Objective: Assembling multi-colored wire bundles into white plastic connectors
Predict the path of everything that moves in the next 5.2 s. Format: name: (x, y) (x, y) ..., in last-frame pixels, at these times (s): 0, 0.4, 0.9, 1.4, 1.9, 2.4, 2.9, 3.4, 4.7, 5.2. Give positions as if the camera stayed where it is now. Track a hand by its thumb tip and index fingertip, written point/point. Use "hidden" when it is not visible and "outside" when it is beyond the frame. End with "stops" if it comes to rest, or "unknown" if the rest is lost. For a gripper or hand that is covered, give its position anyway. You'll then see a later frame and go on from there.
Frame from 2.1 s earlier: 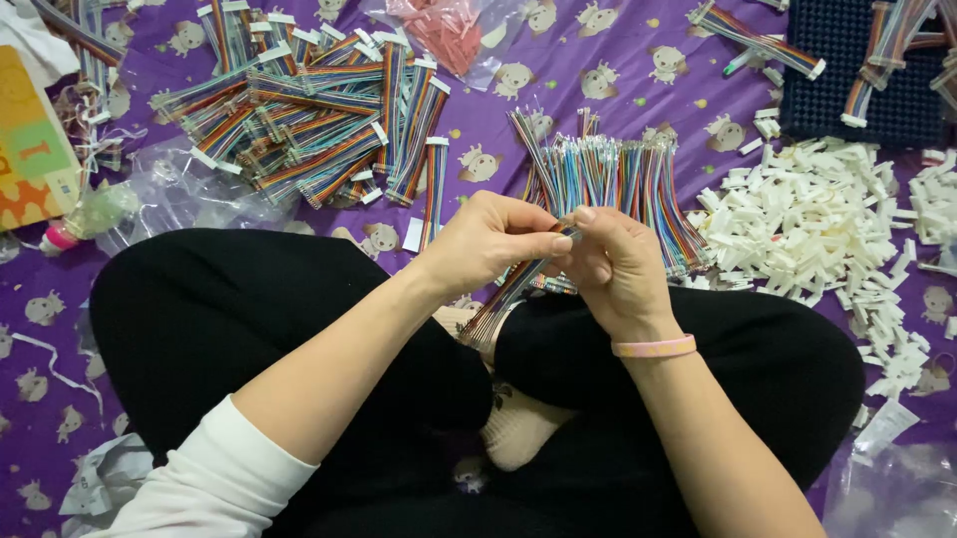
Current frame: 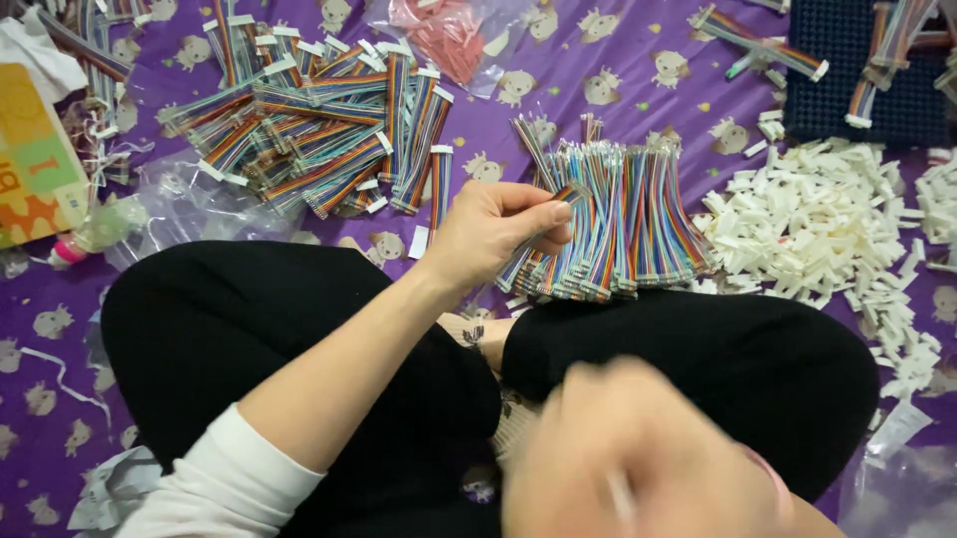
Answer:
multi-colored ribbon wire bundle: (531, 242) (493, 237) (495, 267) (468, 269) (463, 270) (456, 274) (459, 280) stops
white plastic connector: (618, 490) (587, 228) (578, 241) (568, 255) (561, 258) (556, 262) (554, 265) (550, 267) (550, 260) (545, 258)
left hand: (567, 210)/(571, 222) (551, 212)/(555, 220) (555, 267)/(562, 267) (539, 274)/(542, 275) (537, 272)/(538, 274) (530, 278)/(530, 278) (532, 283)/(530, 280) (527, 282)/(529, 280) (530, 278)/(530, 278) (530, 272)/(533, 279)
right hand: outside/(596, 537) (588, 233)/(583, 209) (564, 266)/(553, 236) (576, 258)/(562, 240) (571, 263)/(556, 242) (564, 263)/(551, 243) (560, 267)/(549, 250) (560, 269)/(547, 252) (562, 262)/(550, 246) (544, 260)/(542, 243)

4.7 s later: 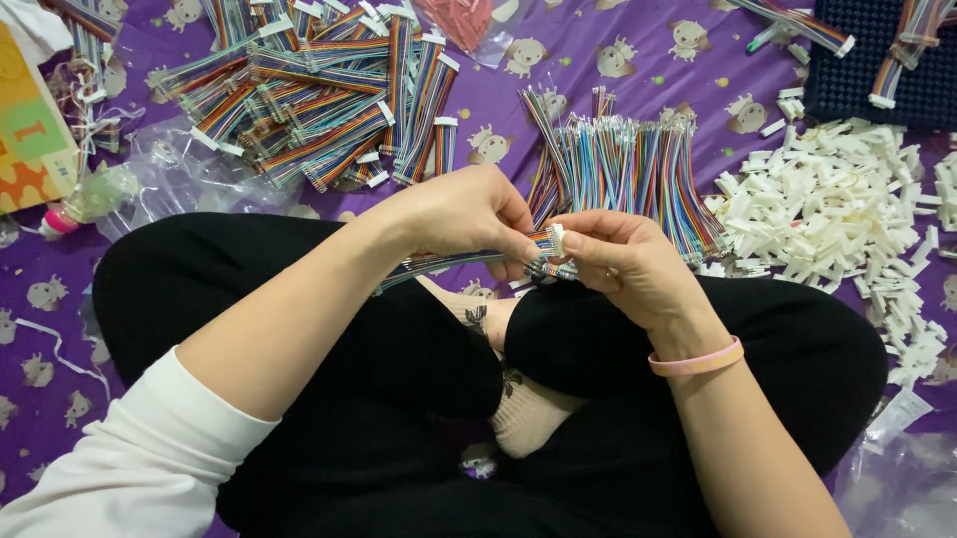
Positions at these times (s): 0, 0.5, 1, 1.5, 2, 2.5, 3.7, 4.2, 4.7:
multi-colored ribbon wire bundle: (461, 259) (463, 259) (453, 240) (471, 224) (435, 165) (373, 140) stops
multi-colored ribbon wire bundle: hidden hidden hidden hidden hidden hidden (585, 145) (529, 167) (507, 244)
white plastic connector: (556, 239) (551, 237) (546, 242) (564, 213) (509, 134) (433, 90) stops
left hand: (534, 258)/(534, 258) (535, 251)/(537, 259) (534, 242)/(535, 257) (539, 218)/(526, 236) (496, 160)/(501, 154) (541, 198)/(540, 187) (587, 208)/(588, 246) (532, 103)/(549, 119) (575, 156)/(566, 192)
right hand: (568, 241)/(555, 225) (550, 239)/(548, 221) (538, 248)/(542, 230) (559, 215)/(559, 203) (615, 195)/(612, 186) (610, 246)/(644, 260) (570, 232)/(568, 244) (537, 247)/(553, 281) (605, 214)/(582, 198)

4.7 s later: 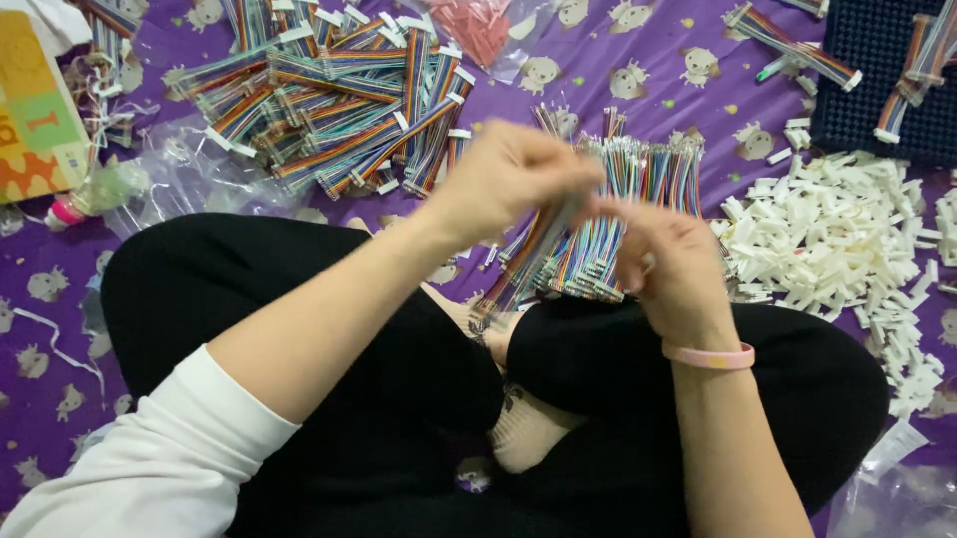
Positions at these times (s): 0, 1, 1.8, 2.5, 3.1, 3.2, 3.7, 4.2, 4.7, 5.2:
multi-colored ribbon wire bundle: (531, 251) (536, 280) (532, 269) (524, 276) (519, 271) (520, 274) (513, 259) (519, 263) (504, 265) (499, 262)
white plastic connector: hidden hidden hidden hidden hidden hidden (604, 291) (597, 267) (590, 245) (587, 260)
left hand: (602, 170)/(591, 204) (605, 246)/(605, 246) (598, 234)/(600, 232) (592, 247)/(591, 246) (592, 262)/(595, 264) (591, 269)/(593, 270) (588, 251)/(594, 249) (591, 263)/(597, 261) (575, 270)/(573, 273) (561, 276)/(560, 278)
right hand: (625, 228)/(603, 211) (620, 200)/(594, 216) (625, 212)/(593, 222) (606, 213)/(587, 207) (596, 237)/(589, 205) (600, 226)/(587, 212) (584, 255)/(569, 211) (596, 255)/(576, 228) (593, 250)/(586, 239) (590, 266)/(581, 249)

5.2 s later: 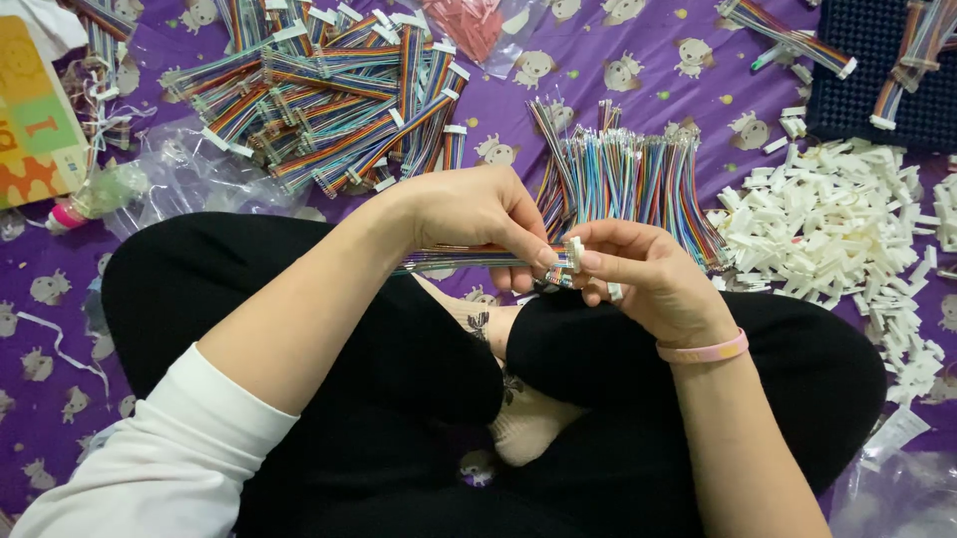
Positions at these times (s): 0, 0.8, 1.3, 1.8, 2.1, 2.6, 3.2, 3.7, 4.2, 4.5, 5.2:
multi-colored ribbon wire bundle: (487, 257) (486, 261) (481, 268) (482, 249) (472, 238) (482, 229) (499, 196) (493, 199) (399, 157) (424, 179) (424, 179)
multi-colored ribbon wire bundle: hidden hidden hidden hidden hidden hidden hidden hidden hidden (681, 199) (587, 151)
white plastic connector: (576, 253) (568, 253) (558, 260) (574, 240) (565, 251) (575, 234) (590, 218) (585, 220) (453, 104) (475, 137) (475, 137)
left hand: (549, 269)/(548, 272) (545, 271)/(545, 271) (537, 275)/(535, 279) (545, 244)/(540, 264) (541, 248)/(536, 268) (546, 236)/(527, 256) (565, 231)/(560, 204) (557, 219)/(544, 221) (417, 153)/(431, 141) (511, 185)/(509, 163) (595, 190)/(594, 193)
right hand: (579, 259)/(569, 242) (567, 259)/(563, 241) (555, 264)/(556, 252) (565, 248)/(567, 233) (552, 259)/(555, 246) (565, 239)/(568, 228) (587, 221)/(587, 214) (584, 221)/(577, 216) (667, 244)/(689, 257) (671, 234)/(687, 246) (601, 233)/(580, 240)

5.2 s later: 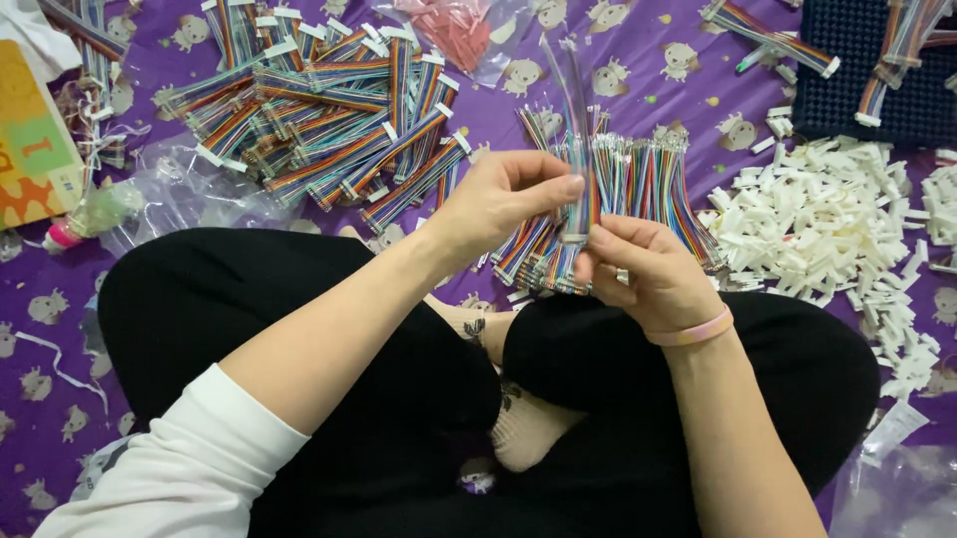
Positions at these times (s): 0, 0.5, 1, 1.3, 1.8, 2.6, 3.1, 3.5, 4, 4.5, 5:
multi-colored ribbon wire bundle: (577, 149) (603, 136) (545, 188) (525, 180) (532, 289) (528, 280) (523, 281) (524, 280) (527, 271) (505, 268) (502, 272)
left hand: (585, 188)/(586, 191) (586, 221)/(593, 228) (567, 148)/(572, 166) (515, 82)/(531, 89) (599, 241)/(596, 252) (583, 244)/(589, 242) (576, 236)/(582, 238) (577, 241)/(579, 234) (583, 227)/(579, 231) (570, 246)/(571, 253) (569, 264)/(571, 262)
right hand: (594, 231)/(573, 238) (573, 236)/(559, 244) (547, 261)/(567, 297) (542, 264)/(585, 301) (600, 192)/(590, 208) (595, 203)/(580, 211) (587, 196)/(565, 203) (601, 188)/(580, 249) (613, 187)/(577, 190) (575, 238)/(567, 214) (578, 240)/(565, 231)

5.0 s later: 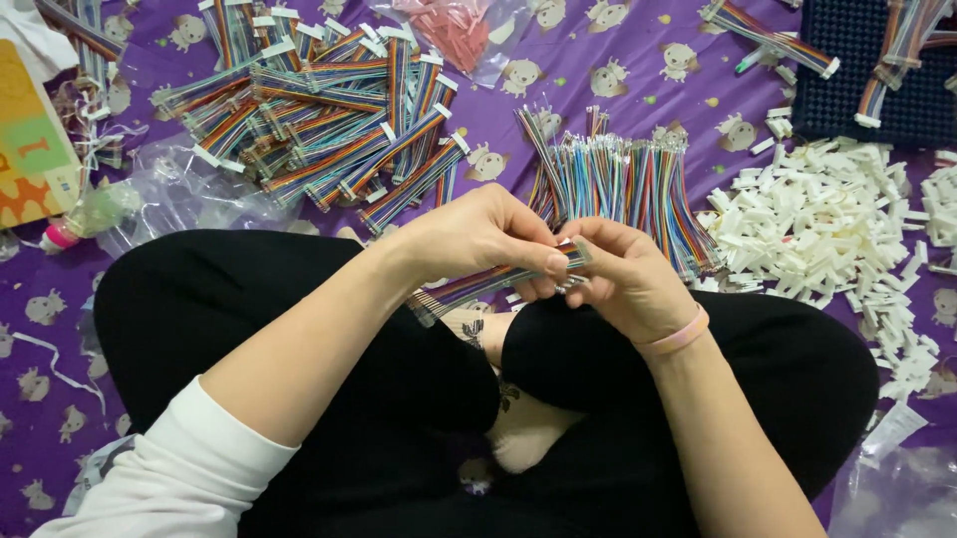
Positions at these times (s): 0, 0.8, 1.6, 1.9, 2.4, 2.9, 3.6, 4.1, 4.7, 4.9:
multi-colored ribbon wire bundle: (496, 278) (471, 281) (468, 278) (464, 279) (462, 286) (462, 288) (479, 263) (484, 257) (474, 245) (476, 242)
white plastic connector: hidden (574, 260) (571, 258) (565, 261) (557, 258) (550, 263) (574, 241) stops
left hand: (563, 270)/(565, 268) (546, 278)/(548, 279) (542, 277)/(540, 280) (538, 282)/(538, 282) (535, 280)/(530, 281) (537, 276)/(535, 278) (537, 232)/(543, 243) (538, 227)/(533, 240) (553, 231)/(518, 252) (546, 228)/(517, 249)
right hand: (573, 245)/(559, 236) (587, 254)/(570, 246) (581, 254)/(565, 245) (576, 256)/(563, 245) (560, 257)/(553, 248) (549, 265)/(549, 255) (577, 240)/(572, 233) stops

